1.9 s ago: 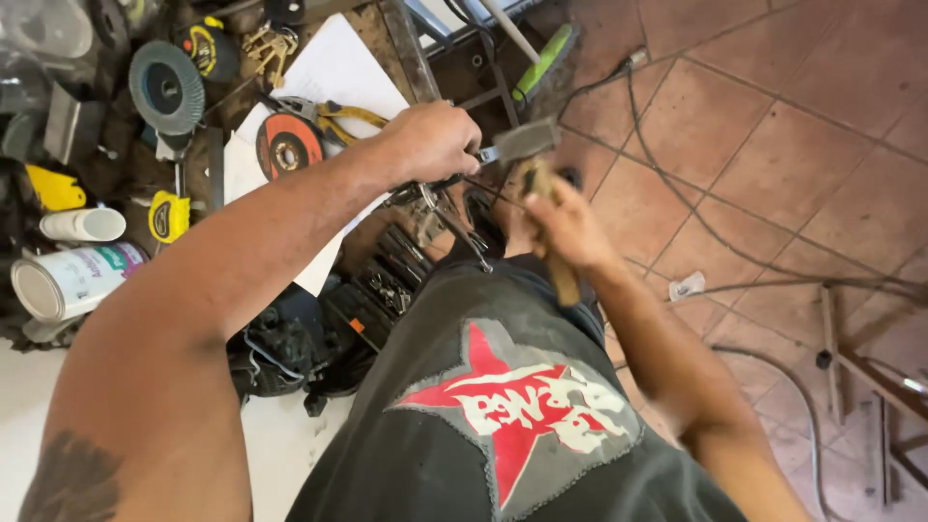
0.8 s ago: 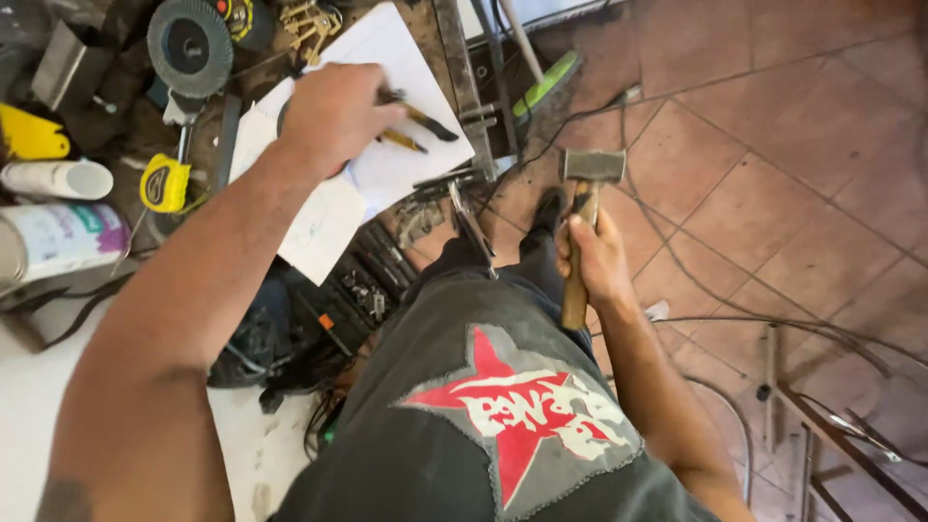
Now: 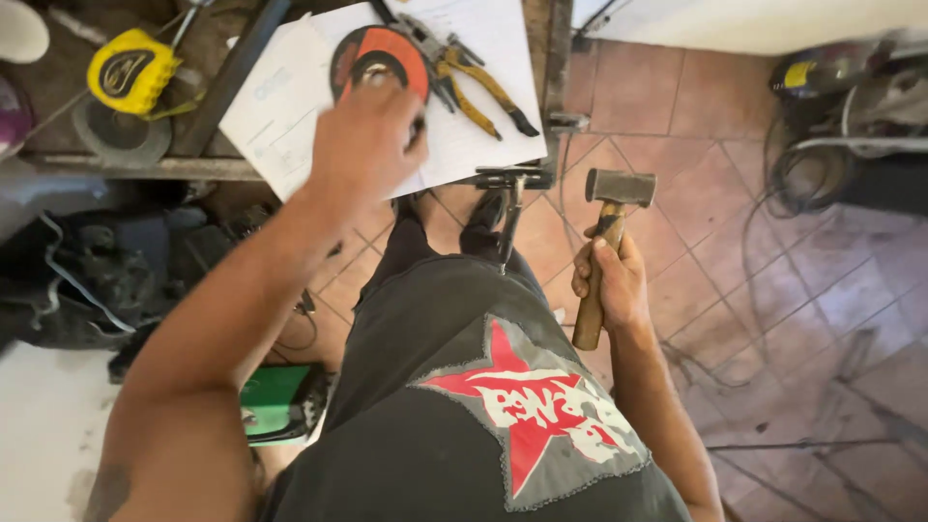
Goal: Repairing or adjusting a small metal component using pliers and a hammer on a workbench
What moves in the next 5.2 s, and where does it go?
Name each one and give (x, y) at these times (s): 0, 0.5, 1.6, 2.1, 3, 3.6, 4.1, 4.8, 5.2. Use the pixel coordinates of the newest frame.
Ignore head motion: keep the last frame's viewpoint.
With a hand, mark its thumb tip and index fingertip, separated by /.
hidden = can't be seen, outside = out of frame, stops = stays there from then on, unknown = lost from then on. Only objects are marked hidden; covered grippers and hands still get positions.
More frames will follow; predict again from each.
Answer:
wooden-handled club hammer: (608, 235) (585, 245) (505, 67) (505, 67) (505, 67) (514, 58) (529, 57) (539, 62) (642, 233)
left hand: (421, 128)/(412, 114) (364, 66)/(336, 34) (482, 244)/(477, 238) (502, 246)/(501, 232) (498, 288)/(488, 264) (413, 179)/(407, 166) (317, 112)/(314, 105) outside (300, 13)/outside
right hand: (597, 239)/(590, 238) (567, 252)/(562, 246) (553, 133)/(560, 110) (492, 260)/(498, 257) (511, 268)/(508, 256) (495, 116)/(519, 54) (493, 99)/(525, 62) (507, 98)/(535, 78) (631, 251)/(627, 236)

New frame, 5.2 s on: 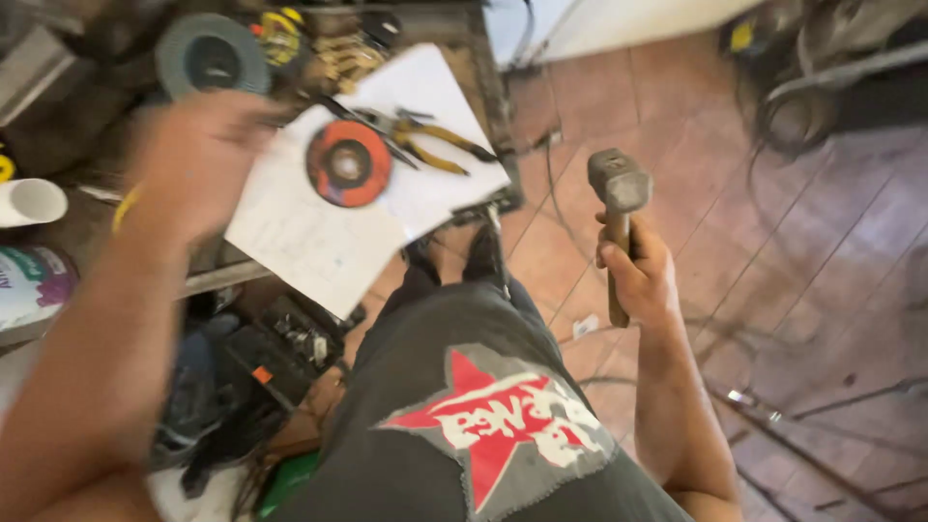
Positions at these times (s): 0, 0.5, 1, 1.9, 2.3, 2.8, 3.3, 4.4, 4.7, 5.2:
wooden-handled club hammer: (619, 225) (607, 265) (595, 251) (566, 229) (570, 227) (607, 209) (574, 227) (560, 236) (555, 236) (578, 225)
silver bolt: (273, 119) (433, 163) (545, 193) hidden hidden hidden hidden (512, 196) (509, 196) (500, 190)
left hand: (267, 136)/(278, 113) (554, 190)/(544, 180) (534, 190)/(531, 194) (544, 202)/(529, 191) (547, 200)/(532, 194) (535, 197)/(521, 198) (536, 200)/(523, 196) (532, 203)/(526, 202) stops
right hand: (608, 245)/(602, 233) (613, 283)/(617, 284) (607, 262)/(601, 260) (581, 227)/(574, 227) (588, 229)/(576, 218) (621, 211)/(608, 209) (592, 227)/(576, 221) (571, 232)/(563, 239) (564, 236)/(562, 245) (589, 223)/(580, 219)

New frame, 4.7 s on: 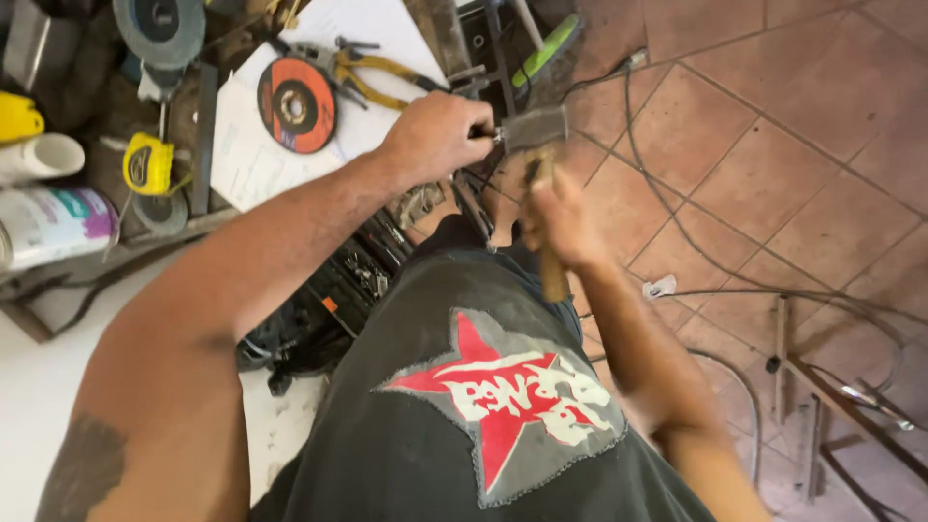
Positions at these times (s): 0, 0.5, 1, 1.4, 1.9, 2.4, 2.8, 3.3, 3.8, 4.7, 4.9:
wooden-handled club hammer: (542, 181) (576, 169) (549, 184) (574, 171) (571, 147) (368, 25) stops
silver locking pliers: (471, 209) (471, 209) (471, 209) (471, 209) (471, 209) (471, 209) (486, 195) (482, 198) (411, 212) (234, 100) (234, 100)
dark metal hinge-like component: (483, 142) (483, 142) (483, 142) (483, 142) (483, 142) (483, 142) (483, 142) (483, 142) (483, 142) (471, 118) (453, 112)
silver bolt: (486, 133) (473, 126) (459, 119) (447, 112) (335, 87) (221, 60) stops
left hand: (490, 140)/(490, 143) (493, 147)/(490, 143) (493, 146)/(486, 140) (457, 117)/(456, 114) (463, 60)/(438, 73) (375, 181)/(377, 185) (473, 230)/(491, 208) (459, 175)/(473, 176) (447, 247)/(440, 214) (346, 155)/(348, 133) (308, 128)/(317, 109)
right hand: (535, 182)/(535, 192) (573, 166)/(564, 162) (544, 182)/(537, 176) (566, 165)/(561, 177) (547, 167)/(547, 145) (387, 53)/(365, 6) (462, 240)/(474, 237) (478, 268)/(489, 268) (456, 274)/(468, 272) (395, 146)/(388, 123) (368, 136)/(360, 119)

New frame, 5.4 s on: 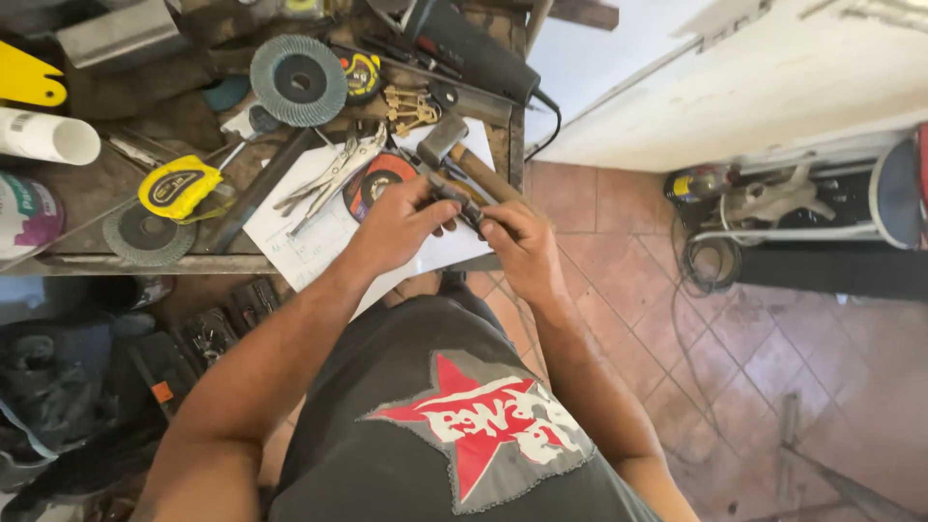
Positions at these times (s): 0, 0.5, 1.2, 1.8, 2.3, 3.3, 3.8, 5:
silver locking pliers: (336, 175) (336, 175) (336, 175) (336, 175) (336, 175) (336, 175) (336, 175) (471, 245)
yellow-handled pliers: (450, 190) (450, 190) (450, 190) (447, 192) (497, 241) (506, 252) (487, 249) (456, 197)
dark metal hinge-like component: (461, 206) (467, 210) (461, 229) (418, 238) (446, 230) (448, 264) (445, 254) (461, 222)
left hand: (455, 208)/(460, 201) (463, 187)/(486, 174) (466, 222)/(473, 219) (420, 237)/(420, 233) (452, 235)/(445, 222) (455, 236)/(456, 277) (455, 261)/(453, 273) (430, 254)/(429, 239)
right hand: (486, 219)/(481, 212) (492, 231)/(478, 240) (474, 237)/(473, 229) (447, 216)/(468, 184) (494, 260)/(493, 212) (495, 248)/(498, 236) (488, 266)/(482, 233) (449, 230)/(421, 220)

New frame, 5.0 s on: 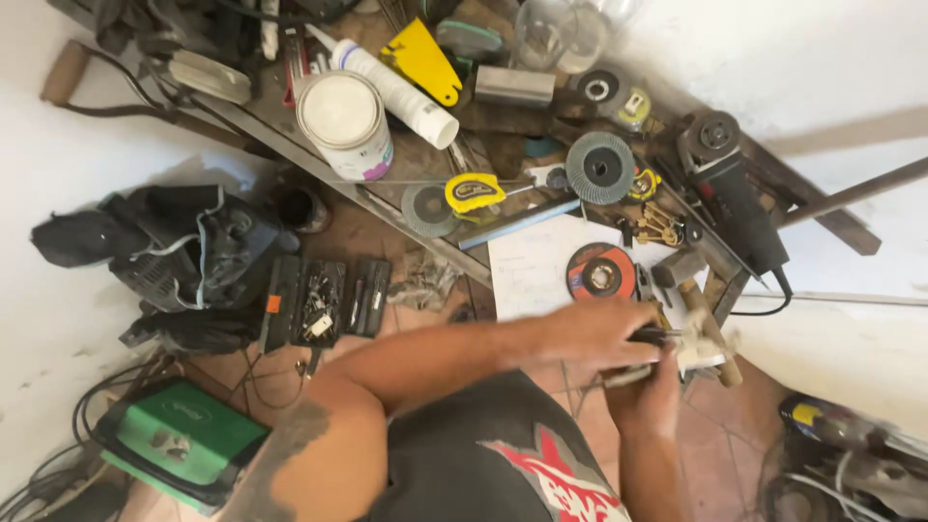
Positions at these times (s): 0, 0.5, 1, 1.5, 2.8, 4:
silver locking pliers: (670, 362) (687, 495) (643, 450) (634, 417) (629, 405) (641, 431)
dark metal hinge-like component: (652, 335) (659, 400) (687, 411) (687, 408) (686, 406) (679, 397)
left hand: (658, 354)/(650, 339) (668, 398)/(664, 373) (672, 407)/(683, 393) (652, 396)/(670, 388) (653, 391)/(656, 383) (645, 218)/(642, 217)
right hand: (669, 342)/(641, 317) (642, 497)/(631, 484) (608, 464)/(611, 452) (601, 440)/(614, 420) (602, 404)/(609, 410) (706, 322)/(718, 323)

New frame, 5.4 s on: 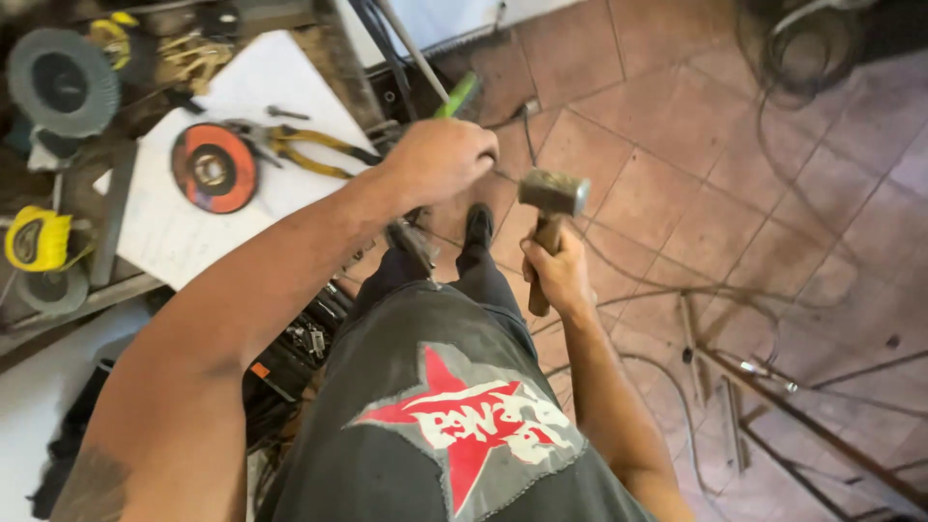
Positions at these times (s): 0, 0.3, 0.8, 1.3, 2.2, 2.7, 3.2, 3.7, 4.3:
wooden-handled club hammer: (548, 229) (606, 266) (613, 357) (620, 337) (615, 293) (624, 319) (582, 319) (537, 264) (512, 225)
left hand: (491, 169)/(486, 167) (460, 167)/(471, 159) (546, 326)/(549, 325) (586, 276)/(576, 274) (568, 235)/(561, 239) (607, 287)/(615, 286) (492, 174)/(490, 161) (469, 191)/(468, 177) (466, 190)/(458, 185)
right hand: (523, 243)/(528, 247) (578, 278)/(586, 284) (593, 359)/(594, 365) (609, 332)/(608, 343) (605, 291)/(607, 294) (606, 329)/(606, 327) (556, 328)/(567, 330) (532, 263)/(520, 263) (510, 218)/(496, 225)

